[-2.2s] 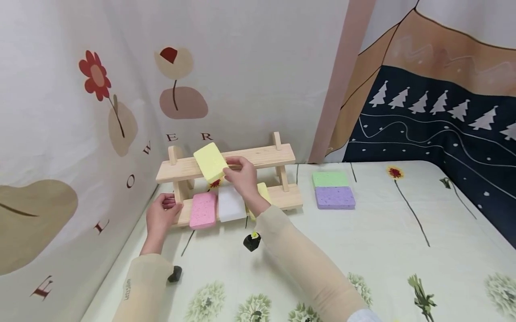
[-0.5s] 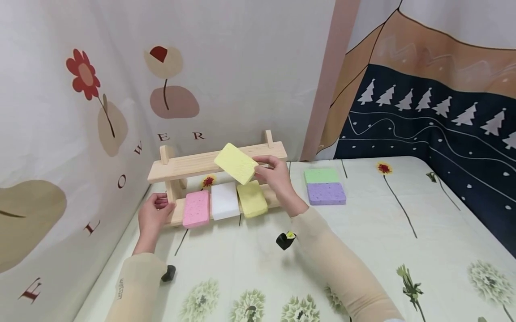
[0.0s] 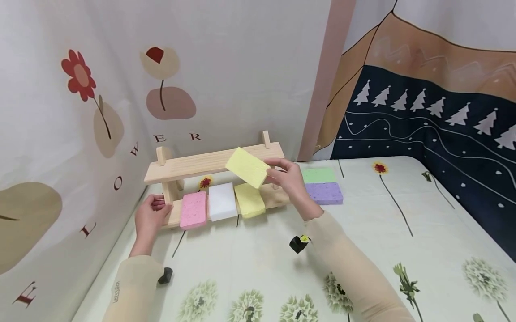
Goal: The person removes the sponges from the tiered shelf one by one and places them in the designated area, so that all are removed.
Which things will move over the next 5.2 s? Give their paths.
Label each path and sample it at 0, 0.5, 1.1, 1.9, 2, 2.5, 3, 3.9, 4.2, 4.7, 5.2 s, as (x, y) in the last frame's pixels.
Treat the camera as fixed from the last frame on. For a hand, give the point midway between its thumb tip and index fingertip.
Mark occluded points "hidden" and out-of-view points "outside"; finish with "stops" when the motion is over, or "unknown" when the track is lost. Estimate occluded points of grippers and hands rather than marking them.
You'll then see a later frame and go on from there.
yellow sponge: (248, 167) (269, 172) (295, 176) (317, 188) (318, 192) (321, 205) (327, 213) (330, 214) (330, 215) (330, 211) (330, 210)
right hand: (259, 166) (281, 169) (308, 173) (328, 184) (329, 186) (331, 196) (334, 205) (337, 212) (336, 216) (339, 209) (339, 207)

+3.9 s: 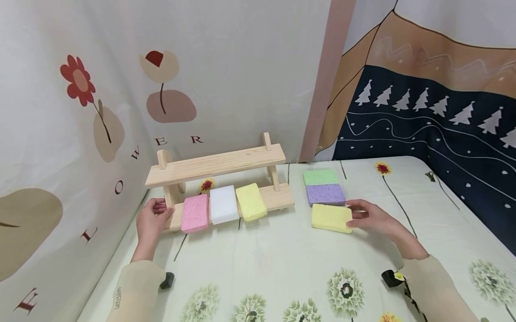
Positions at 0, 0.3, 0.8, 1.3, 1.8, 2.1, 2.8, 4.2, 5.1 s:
right hand: (340, 213) (339, 218) (341, 211) (342, 209) (344, 201) (343, 198) (332, 196) (298, 202) (282, 207)

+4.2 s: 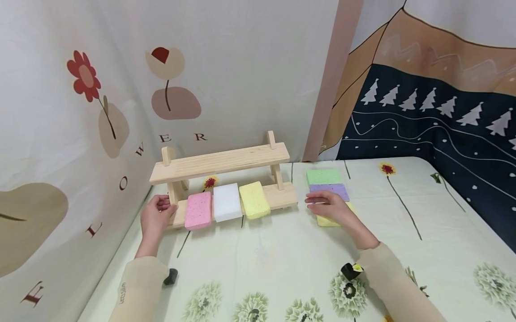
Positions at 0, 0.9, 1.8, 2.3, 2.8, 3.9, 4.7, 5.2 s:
yellow sponge: (255, 200) (255, 200) (255, 200) (255, 200) (259, 200) (280, 202) (300, 200) (316, 194)
right hand: (302, 202) (286, 206) (263, 206) (259, 205) (266, 205) (292, 198) (311, 188) (327, 182)

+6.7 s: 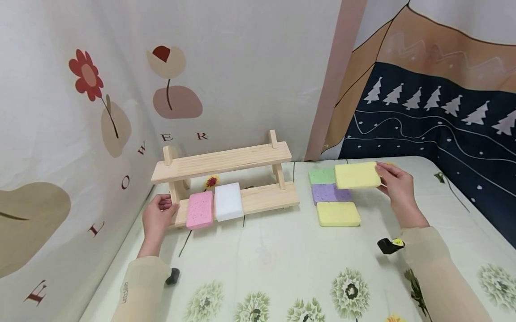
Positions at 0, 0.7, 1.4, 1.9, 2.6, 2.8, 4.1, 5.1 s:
yellow sponge: (357, 175) (370, 173) (370, 172) (370, 173) (369, 174) stops
right hand: (371, 163) (382, 162) (381, 163) (379, 165) (381, 167) (381, 167) (387, 167) (385, 172)

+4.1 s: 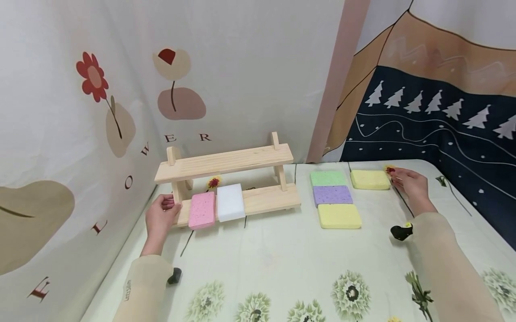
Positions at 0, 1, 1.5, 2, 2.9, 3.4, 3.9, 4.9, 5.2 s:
right hand: (389, 169) (387, 174) (377, 173) (362, 174) (336, 179) (321, 180) (306, 180) (270, 193) (260, 198)

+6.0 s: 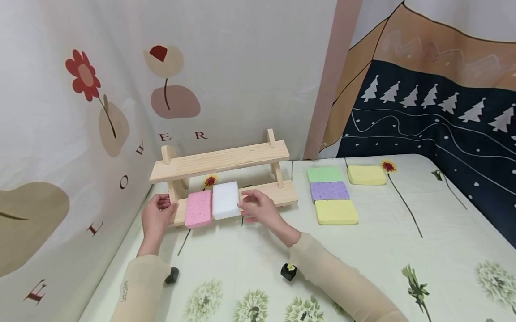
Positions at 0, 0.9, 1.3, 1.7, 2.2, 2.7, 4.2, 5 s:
white sponge: (226, 200) (233, 199) (244, 203) (258, 201) (281, 198) (309, 189) (374, 185) (374, 191)
right hand: (232, 199) (240, 204) (252, 200) (270, 194) (292, 189) (319, 175) (384, 170) (383, 178)

